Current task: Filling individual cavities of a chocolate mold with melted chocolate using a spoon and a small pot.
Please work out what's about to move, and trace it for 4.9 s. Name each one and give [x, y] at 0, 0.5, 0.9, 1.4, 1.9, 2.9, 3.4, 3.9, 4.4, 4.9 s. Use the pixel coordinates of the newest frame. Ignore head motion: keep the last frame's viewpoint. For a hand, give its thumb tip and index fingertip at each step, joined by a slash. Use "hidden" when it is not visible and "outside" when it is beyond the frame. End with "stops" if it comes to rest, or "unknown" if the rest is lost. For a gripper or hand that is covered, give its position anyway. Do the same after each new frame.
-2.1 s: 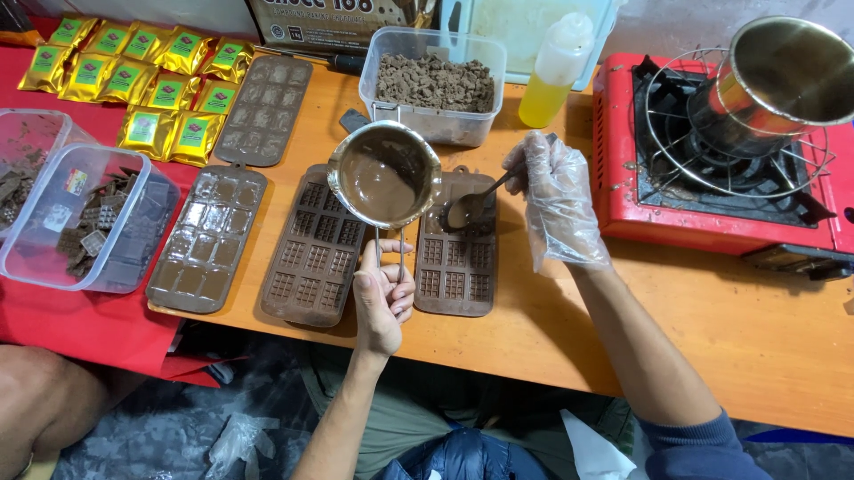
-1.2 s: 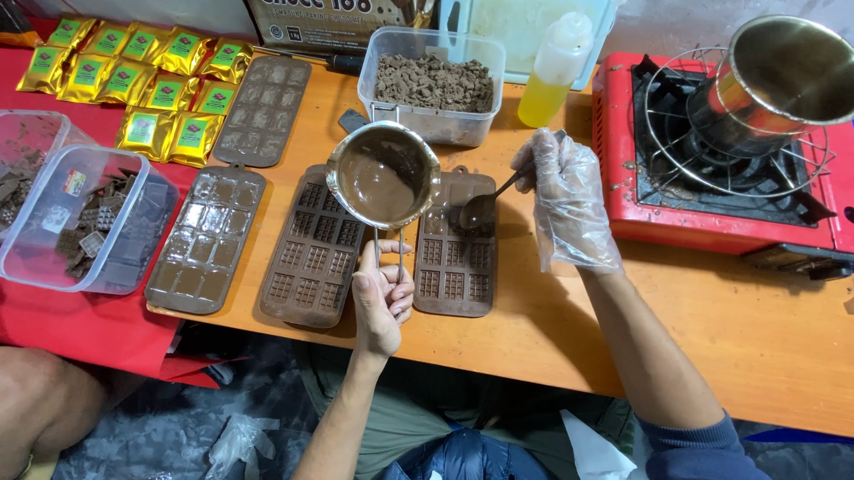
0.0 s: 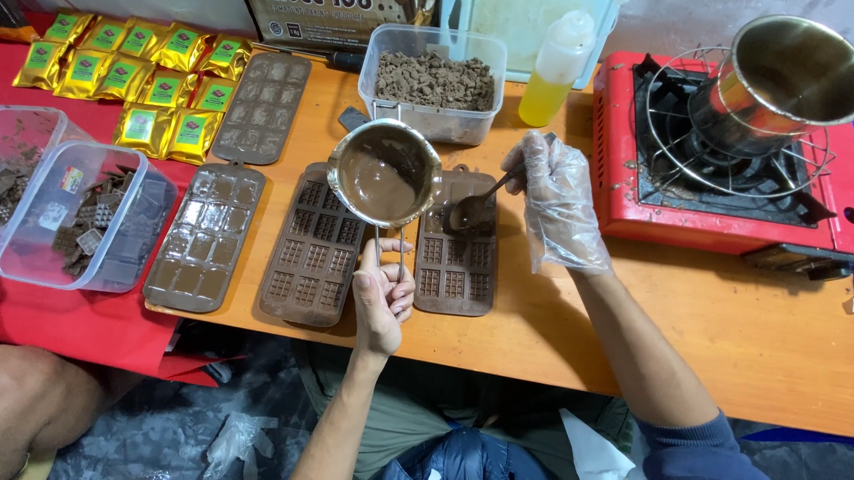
metal spoon: [494, 188] [486, 190] [485, 191] [502, 185] [508, 172] [441, 179] [449, 185] [451, 187] [496, 189] [534, 183]
left hand: [359, 270]/[408, 251] [358, 270]/[408, 251] [357, 270]/[407, 250] [358, 268]/[409, 250] [361, 266]/[410, 250] [369, 269]/[415, 255] [378, 270]/[418, 258] [375, 268]/[415, 256] [362, 268]/[410, 252] [359, 267]/[410, 250]
right hand: [528, 131]/[506, 163] [523, 133]/[498, 163] [522, 134]/[497, 164] [548, 129]/[529, 153] [567, 119]/[551, 141] [474, 122]/[453, 154] [485, 133]/[465, 163] [488, 138]/[471, 165] [538, 125]/[528, 152] [592, 104]/[560, 142]

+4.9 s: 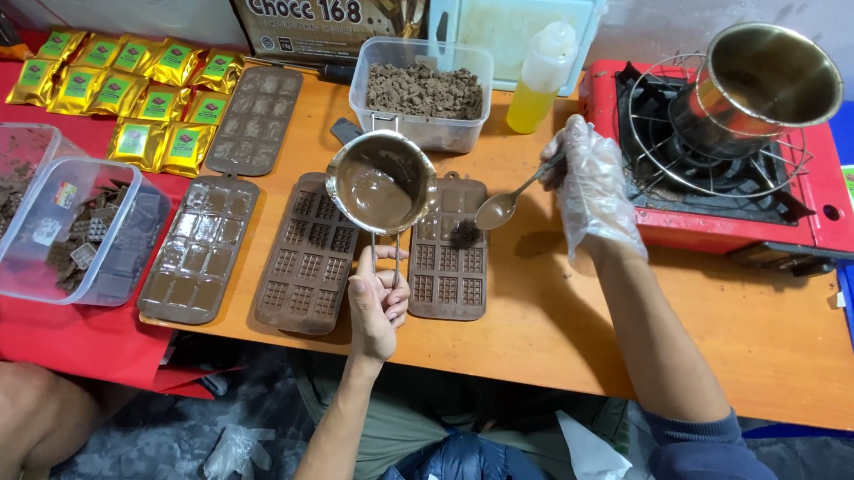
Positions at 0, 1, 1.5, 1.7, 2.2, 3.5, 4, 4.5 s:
right hand: [575, 111]/[546, 148] [556, 124]/[531, 158] [553, 123]/[530, 158] [554, 122]/[530, 158] [556, 122]/[532, 158] [560, 122]/[536, 157] stops

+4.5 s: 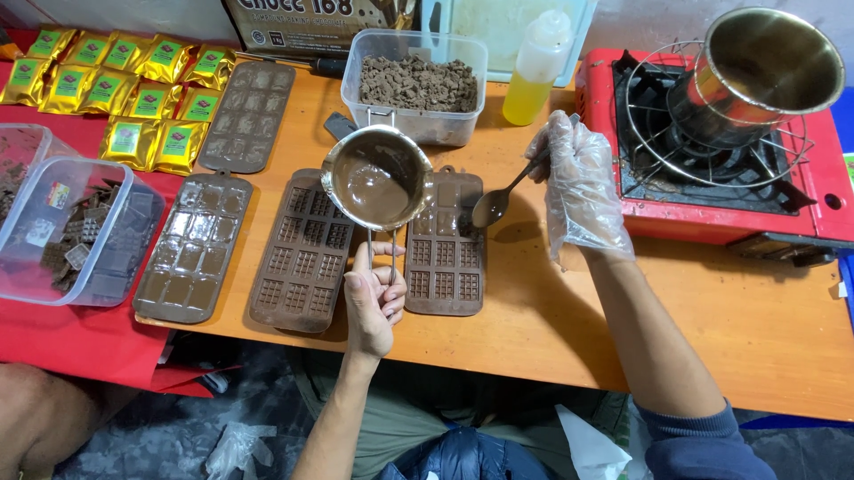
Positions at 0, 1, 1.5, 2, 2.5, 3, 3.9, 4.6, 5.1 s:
metal spoon: [516, 181] [517, 181] [512, 183] [509, 183] [507, 185] [506, 184] [504, 186] stops
right hand: [560, 112]/[534, 147] [560, 111]/[534, 145] [553, 116]/[531, 152] [550, 117]/[528, 153] [546, 119]/[525, 154] [546, 119]/[525, 154] [545, 120]/[523, 158] [542, 120]/[520, 158] [539, 121]/[517, 161]

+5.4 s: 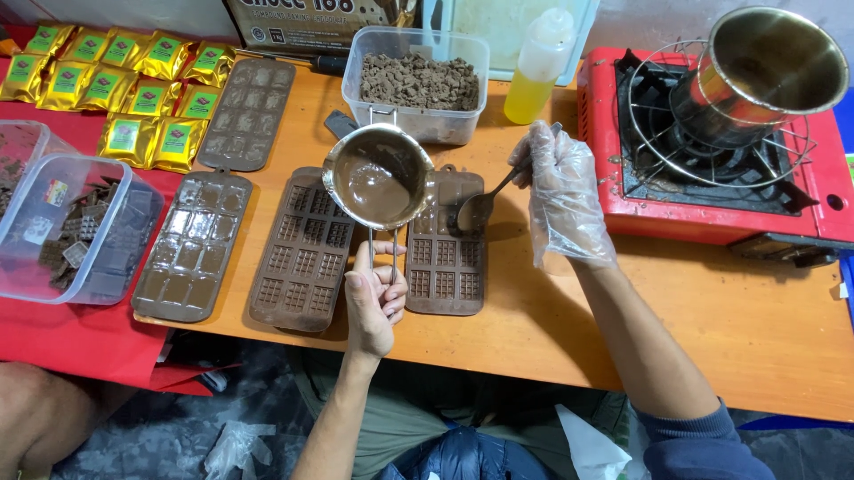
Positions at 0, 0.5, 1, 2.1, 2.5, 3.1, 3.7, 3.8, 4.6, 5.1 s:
small steel melting pot with wire handle: [379, 177] [379, 177] [380, 177] [380, 178] [378, 177] [377, 179] [374, 179] [376, 177] [367, 165] [366, 169]
metal spoon: [500, 187] [501, 185] [501, 184] [510, 182] [513, 180] [469, 136] [397, 209] [402, 207] [390, 200] [390, 203]
left hand: [349, 270]/[401, 252] [349, 270]/[402, 253] [348, 270]/[403, 253] [349, 269]/[402, 254] [344, 268]/[400, 252] [343, 269]/[400, 253] [336, 264]/[396, 249] [335, 261]/[396, 250] [334, 254]/[391, 243] [329, 257]/[391, 243]
right hand: [540, 121]/[518, 159] [540, 120]/[518, 157] [541, 121]/[518, 157] [550, 116]/[527, 152] [560, 117]/[542, 146] [545, 73]/[509, 102] [408, 250]/[399, 204] [419, 256]/[430, 217] [444, 317]/[443, 312] [445, 321]/[446, 312]

